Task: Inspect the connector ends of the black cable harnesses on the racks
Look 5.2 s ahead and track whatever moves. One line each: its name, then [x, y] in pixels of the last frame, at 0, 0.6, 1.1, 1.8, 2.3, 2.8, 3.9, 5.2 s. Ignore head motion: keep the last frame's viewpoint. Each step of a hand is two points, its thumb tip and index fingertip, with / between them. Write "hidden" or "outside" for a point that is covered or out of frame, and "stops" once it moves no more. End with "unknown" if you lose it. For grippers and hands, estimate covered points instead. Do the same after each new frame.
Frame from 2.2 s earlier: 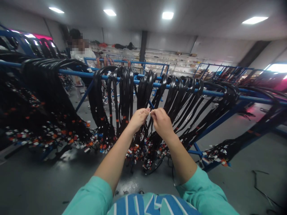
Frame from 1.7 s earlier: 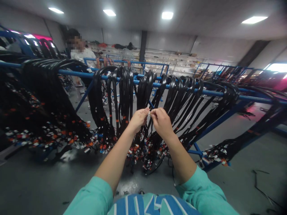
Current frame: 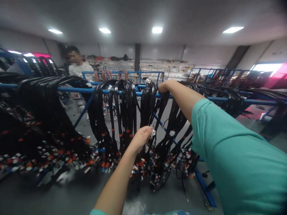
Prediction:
small white plastic connector: [153, 132] [153, 133] [158, 133] [153, 132] [155, 132] [154, 133] [150, 132] [150, 137]
black cable harness with white connectors: [161, 113] [163, 112] [176, 116] [175, 119] [175, 119] hidden hidden hidden
left hand: [154, 127]/[152, 134] [154, 127]/[152, 135] [160, 128]/[156, 134] [156, 130]/[154, 134] [158, 131]/[155, 135] [157, 130]/[155, 135] [153, 131]/[151, 135] [151, 138]/[153, 134]
right hand: [158, 94]/[159, 93] [167, 87]/[164, 82] [179, 99]/[175, 96] [161, 91]/[158, 90] [156, 93]/[156, 93] [157, 90]/[157, 84] unknown

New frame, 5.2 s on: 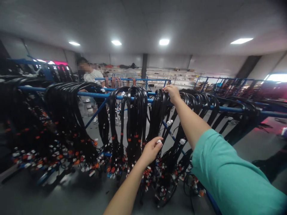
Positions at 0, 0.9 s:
right hand: [166, 90]/[163, 89] [158, 84]/[158, 78]

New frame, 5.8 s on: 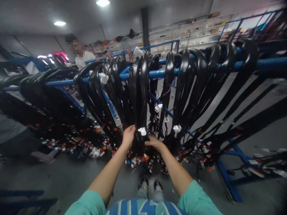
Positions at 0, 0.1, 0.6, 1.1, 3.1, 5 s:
black cable harness with multicolored connectors: [143, 113] [143, 114] [153, 124] [157, 124] [195, 131] hidden
left hand: [137, 126]/[138, 126] [137, 126]/[138, 125] [135, 133]/[137, 133] [141, 161]/[144, 162] [144, 167]/[144, 167] unknown
right hand: [143, 142]/[139, 133] [140, 144]/[138, 133] [145, 158]/[146, 152] [151, 147]/[153, 142] [192, 203]/[191, 192] unknown

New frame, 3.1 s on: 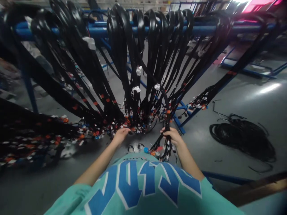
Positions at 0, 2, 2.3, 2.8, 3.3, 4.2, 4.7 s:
black cable harness with multicolored connectors: [161, 93] hidden hidden hidden [132, 132] [135, 133] [134, 137]

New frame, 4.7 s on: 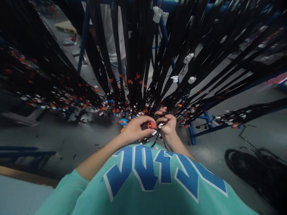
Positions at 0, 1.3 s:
black cable harness with multicolored connectors: [159, 121] [144, 105]
left hand: [153, 131]/[155, 126] [144, 99]/[145, 101]
right hand: [165, 118]/[167, 106] [150, 108]/[151, 108]

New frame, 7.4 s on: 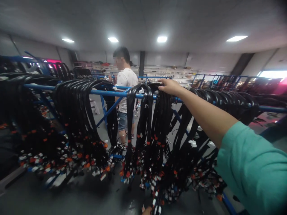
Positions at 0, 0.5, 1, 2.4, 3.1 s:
black cable harness with multicolored connectors: [161, 128] [161, 127] [162, 128] [162, 121] [162, 123]
right hand: [159, 89]/[158, 82] [157, 88]/[161, 84] [158, 88]/[160, 83] [158, 88]/[161, 82] [165, 85]/[164, 83]

